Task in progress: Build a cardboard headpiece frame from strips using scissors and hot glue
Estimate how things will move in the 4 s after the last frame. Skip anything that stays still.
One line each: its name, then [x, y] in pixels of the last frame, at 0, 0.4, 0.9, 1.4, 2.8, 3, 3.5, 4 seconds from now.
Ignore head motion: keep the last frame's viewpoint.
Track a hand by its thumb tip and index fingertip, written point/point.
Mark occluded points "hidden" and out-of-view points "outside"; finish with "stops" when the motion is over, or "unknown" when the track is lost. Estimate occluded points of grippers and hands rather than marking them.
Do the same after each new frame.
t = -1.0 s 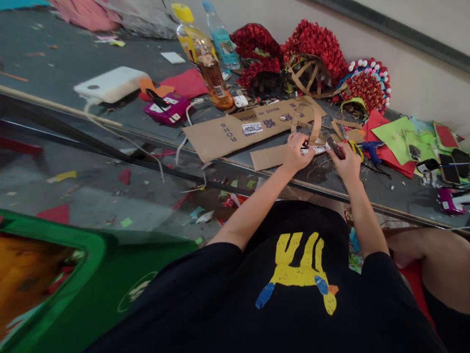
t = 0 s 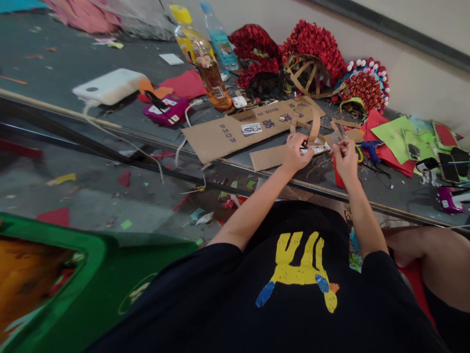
red-handled scissors: [339, 157] [338, 149] [341, 146] [342, 140] [342, 146] stops

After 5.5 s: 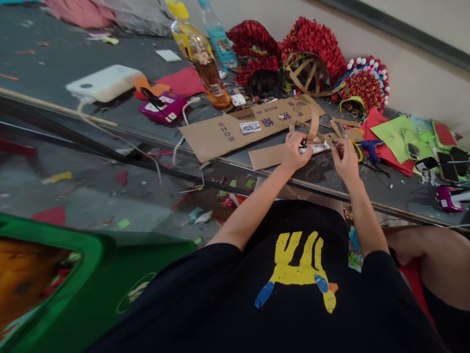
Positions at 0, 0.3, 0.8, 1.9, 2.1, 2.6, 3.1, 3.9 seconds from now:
red-handled scissors: [337, 147] [341, 144] [341, 147] [326, 151] [325, 150] [324, 148] [339, 144] [342, 144]
right hand: [332, 148]/[332, 146] [336, 148]/[336, 137] [334, 147]/[335, 144] [322, 150]/[318, 143] [320, 149]/[318, 144] [322, 147]/[320, 142] [334, 143]/[329, 138] [336, 149]/[337, 144]

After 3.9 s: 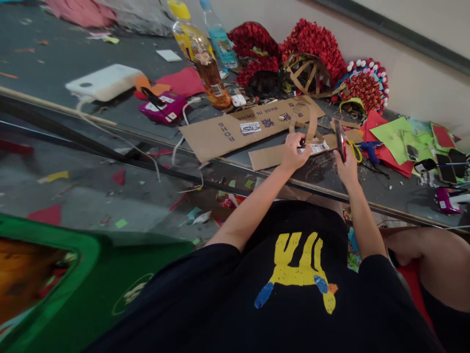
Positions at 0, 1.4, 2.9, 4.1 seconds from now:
cardboard strip ring frame: [304, 123] [311, 128] [316, 129] [308, 118]
red-handled scissors: [342, 145] [329, 149] [345, 146] [328, 146]
left hand: [311, 143]/[307, 144] [319, 145]/[314, 143] [320, 148]/[316, 145] [309, 135]/[306, 127]
right hand: [336, 150]/[336, 144] [324, 153]/[329, 142] [342, 151]/[344, 142] [334, 156]/[328, 145]

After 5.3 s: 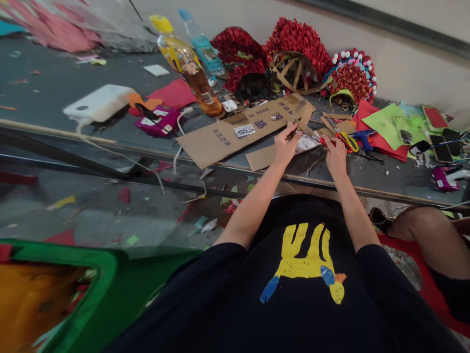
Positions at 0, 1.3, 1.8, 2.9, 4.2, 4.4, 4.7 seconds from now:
cardboard strip ring frame: [301, 120] [294, 114] [288, 114] stops
left hand: [302, 132]/[298, 125] [296, 129]/[294, 121] [298, 129]/[293, 122] [309, 137]/[305, 147] [311, 139]/[308, 141] [310, 138]/[307, 141] [308, 135]/[302, 143]

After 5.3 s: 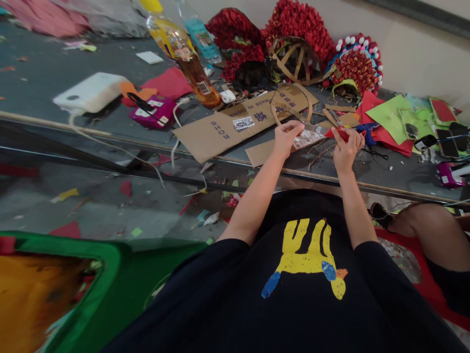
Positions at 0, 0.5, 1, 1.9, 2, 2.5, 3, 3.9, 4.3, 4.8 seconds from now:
red-handled scissors: [331, 133] [331, 133] [331, 134] [331, 133] [331, 133] [330, 135] [330, 135] [324, 135] [335, 129] [347, 130]
left hand: [305, 124]/[301, 129] [305, 123]/[305, 131] [309, 126]/[304, 131] [299, 118]/[298, 124] [299, 118]/[298, 124] [300, 119]/[299, 124] [305, 123]/[303, 128] [283, 111]/[285, 123] [297, 118]/[297, 122] [300, 127]/[297, 129]
right hand: [341, 139]/[330, 129] [341, 140]/[330, 129] [340, 140]/[329, 129] [340, 140]/[329, 129] [340, 140]/[328, 130] [339, 140]/[328, 130] [339, 140]/[328, 130] [335, 141]/[324, 130] [341, 137]/[336, 125] [347, 135]/[348, 122]

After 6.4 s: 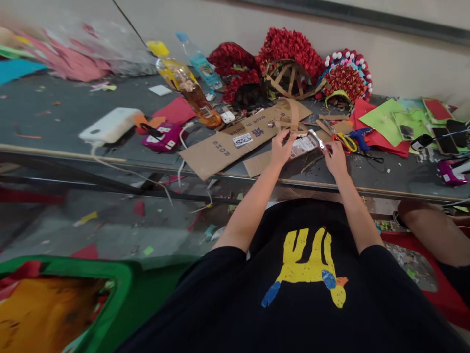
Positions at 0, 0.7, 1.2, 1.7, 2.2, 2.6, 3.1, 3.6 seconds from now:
cardboard strip ring frame: [289, 119] [289, 113] [287, 114] [288, 114] [289, 114] [287, 119] [292, 112] [307, 125]
red-handled scissors: [322, 145] [335, 137] stops
left hand: [296, 133]/[298, 133] [305, 141]/[306, 137] [304, 140]/[306, 137] [304, 139]/[305, 138] [305, 140]/[306, 137] [302, 136]/[303, 136] [305, 142]/[307, 138] [309, 147]/[313, 143]
right hand: [324, 146]/[323, 144] [303, 134]/[302, 135] [302, 134]/[303, 137] [304, 133]/[303, 138] [305, 135]/[307, 139] [317, 137]/[313, 145] [315, 138]/[311, 140] [319, 137]/[317, 134]

